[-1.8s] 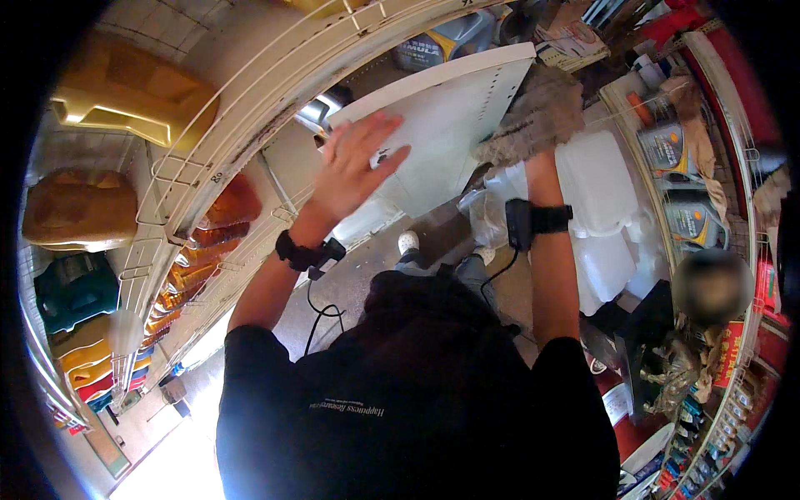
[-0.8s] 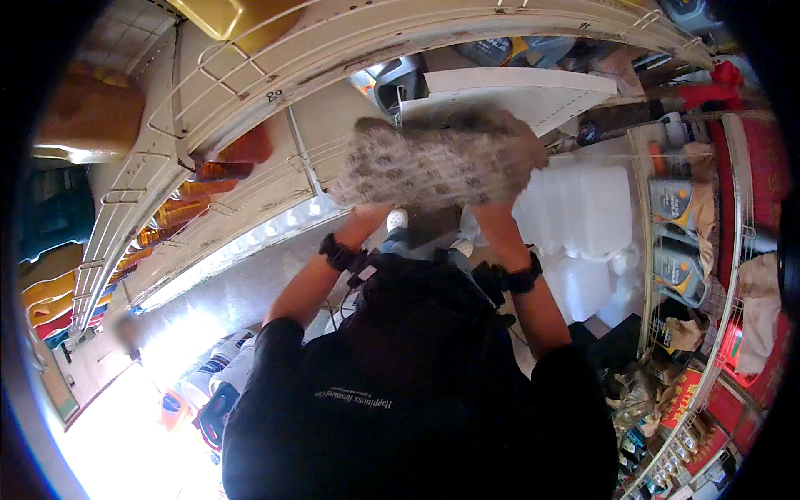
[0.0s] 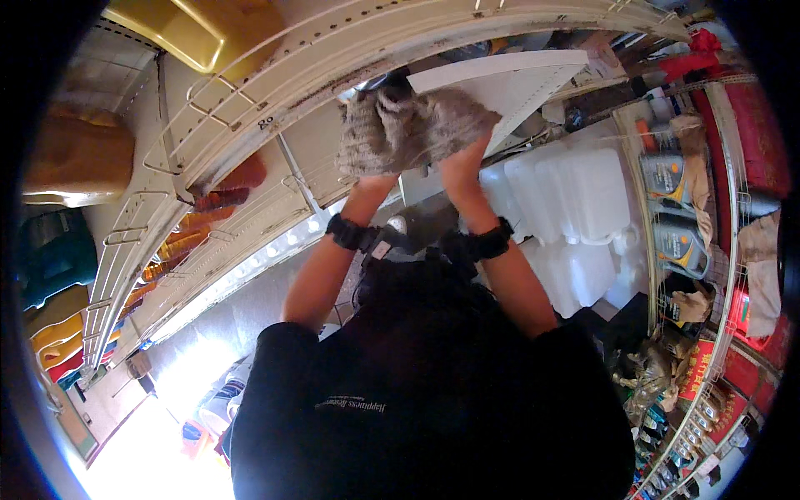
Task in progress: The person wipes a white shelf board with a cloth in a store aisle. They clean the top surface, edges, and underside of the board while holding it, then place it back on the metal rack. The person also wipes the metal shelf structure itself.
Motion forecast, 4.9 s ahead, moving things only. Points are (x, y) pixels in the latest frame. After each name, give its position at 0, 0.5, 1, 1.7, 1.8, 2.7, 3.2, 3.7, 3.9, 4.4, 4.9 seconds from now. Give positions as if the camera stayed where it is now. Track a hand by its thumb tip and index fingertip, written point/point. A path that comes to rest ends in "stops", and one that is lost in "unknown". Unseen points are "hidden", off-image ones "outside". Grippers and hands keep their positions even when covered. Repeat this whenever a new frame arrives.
brown cleaning cloth: (412, 129) (397, 151) (397, 134) (398, 137) (395, 132) (415, 128) (415, 137) (404, 130) (441, 99) (433, 113) (442, 106)
left hand: (407, 130)/(402, 112) (392, 160)/(389, 136) (398, 145)/(389, 113) (406, 146)/(406, 109) (404, 143)/(403, 109) (422, 173)/(435, 144) (418, 179)/(435, 151) (375, 182)/(382, 157) (406, 173)/(412, 147) (409, 164)/(418, 148) (427, 161)/(434, 143)
right hand: (433, 130)/(450, 107) (399, 142)/(409, 125) (408, 128)/(416, 108) (412, 108)/(421, 93) (412, 103)/(420, 89) (437, 102)/(440, 90) (447, 117)/(458, 105) (411, 119)/(425, 91) (428, 98)/(446, 72) (432, 102)/(444, 80) (448, 93)/(470, 76)

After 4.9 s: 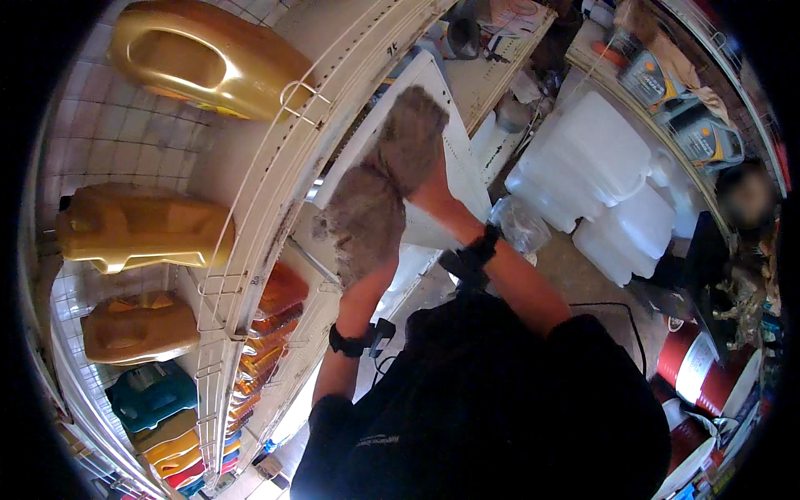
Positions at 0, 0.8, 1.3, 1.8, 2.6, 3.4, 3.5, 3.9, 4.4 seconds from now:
brown cleaning cloth: (381, 181) (354, 236) (402, 152) (420, 144) (418, 146) (397, 167) (397, 167) (365, 155) (436, 225)
left hand: (396, 232)/(393, 214) (363, 301)/(359, 286) (392, 239)/(388, 232) (420, 201)/(408, 175) (414, 223)/(406, 202) (390, 240)/(383, 218) (389, 239)/(383, 218) (361, 250)/(346, 234) (415, 256)/(409, 242)
right hand: (381, 166)/(388, 141) (347, 223)/(353, 180) (398, 151)/(408, 118) (417, 148)/(423, 121) (402, 154)/(403, 129) (375, 181)/(378, 151) (366, 175)/(370, 144) (368, 167)/(372, 140) (429, 211)/(438, 199)

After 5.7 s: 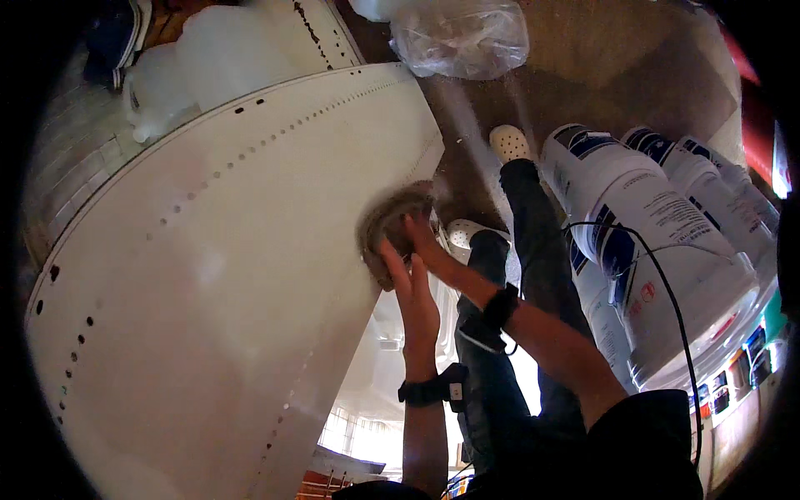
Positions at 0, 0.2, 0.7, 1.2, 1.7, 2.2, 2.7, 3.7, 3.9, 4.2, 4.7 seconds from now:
brown cleaning cloth: (394, 227) (378, 213) (400, 153) (407, 320) outside outside hidden hidden hidden hidden hidden
left hand: (414, 253)/(383, 233) (390, 276)/(345, 250) (388, 193)/(368, 173) (418, 382)/(367, 331) outside outside outside unknown
right hand: (396, 228)/(396, 214) (351, 242)/(346, 200) (383, 169)/(387, 138) (405, 337)/(392, 322) outside outside unknown

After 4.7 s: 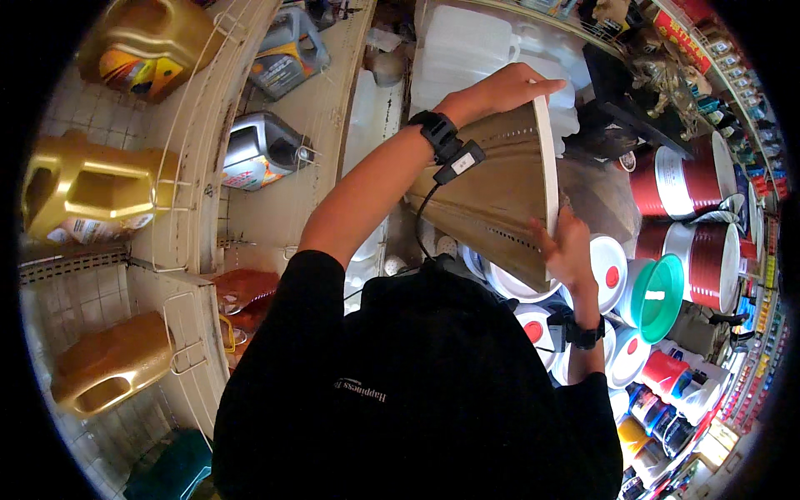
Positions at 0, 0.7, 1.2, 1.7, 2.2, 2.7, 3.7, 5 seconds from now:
white metal shelf board: (494, 181) (499, 111) (449, 115) (463, 101) (485, 99) (482, 99) (494, 89) (500, 88)
brown cleaning cloth: (562, 203) (547, 65) (458, 40) outside (624, 100) (621, 107) (533, 74) (558, 95)
left hand: (554, 85)/(536, 103) (416, 15)/(429, 32) (322, 73)/(351, 86) (351, 60)/(363, 73) (398, 53)/(403, 65) (389, 55)/(396, 65) (453, 56)/(441, 54) (455, 66)/(448, 53)
right hand: (534, 220)/(549, 209) (546, 99)/(546, 62) (479, 79)/(467, 39) outside (661, 127)/(658, 100) (615, 102)/(630, 93) (540, 62)/(544, 55) (552, 93)/(556, 83)

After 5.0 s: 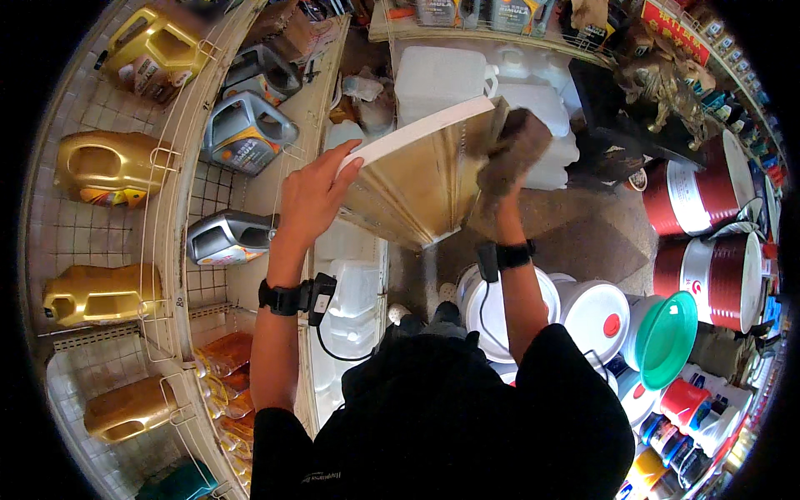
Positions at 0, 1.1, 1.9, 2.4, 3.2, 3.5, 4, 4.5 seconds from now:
white metal shelf board: (419, 172) (407, 171) (394, 167) (398, 180) (406, 153) (399, 151) (386, 170) (389, 177)
brown cleaning cloth: (512, 150) (490, 137) (535, 119) (413, 137) (354, 163) (369, 198) (469, 246) (418, 246)
left hand: (358, 164)/(356, 144) (352, 167)/(350, 156) (350, 132)/(352, 133) (350, 117)/(357, 116) (353, 112)/(362, 108) (355, 115)/(359, 108) (345, 108)/(351, 108) (357, 111)/(363, 110)
right hand: (503, 150)/(511, 133) (468, 113)/(487, 100) (489, 183)/(491, 168) (363, 191)/(364, 176) (344, 176)/(341, 158) (363, 186)/(367, 174) (474, 240)/(485, 223) (464, 260)/(452, 238)

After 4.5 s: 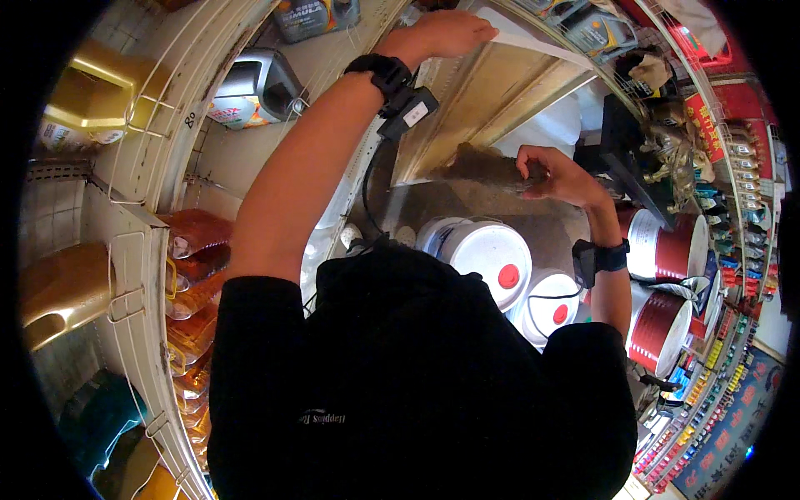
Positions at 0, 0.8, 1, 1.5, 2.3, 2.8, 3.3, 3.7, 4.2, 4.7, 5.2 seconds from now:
white metal shelf board: (478, 100) (502, 117) (499, 112) (505, 109) (487, 120) (492, 116) (498, 99) (492, 104) (495, 104) (494, 107) (498, 113)
brown cleaning cloth: (490, 169) (486, 89) (471, 97) (512, 70) (460, 79) (461, 82) (440, 72) (441, 73) (432, 86) (425, 99) (432, 111)
left hand: (494, 34)/(485, 35) (488, 64)/(510, 48) (480, 64)/(493, 46) (503, 97)/(499, 82) (417, 63)/(402, 45) (449, 50)/(438, 33) (447, 47)/(437, 36) (438, 69)/(435, 39) (429, 82)/(422, 70) (444, 61)/(432, 49) (431, 79)/(424, 73)
right hand: (527, 198)/(529, 175) (521, 54)/(521, 33) (509, 49)/(515, 33) (521, 55)/(523, 51) (517, 47)/(517, 45) (504, 58)/(521, 53) (443, 92)/(450, 84) (437, 76)/(446, 76) (436, 83)/(446, 80) (436, 85)/(446, 79) (434, 95)/(442, 93)

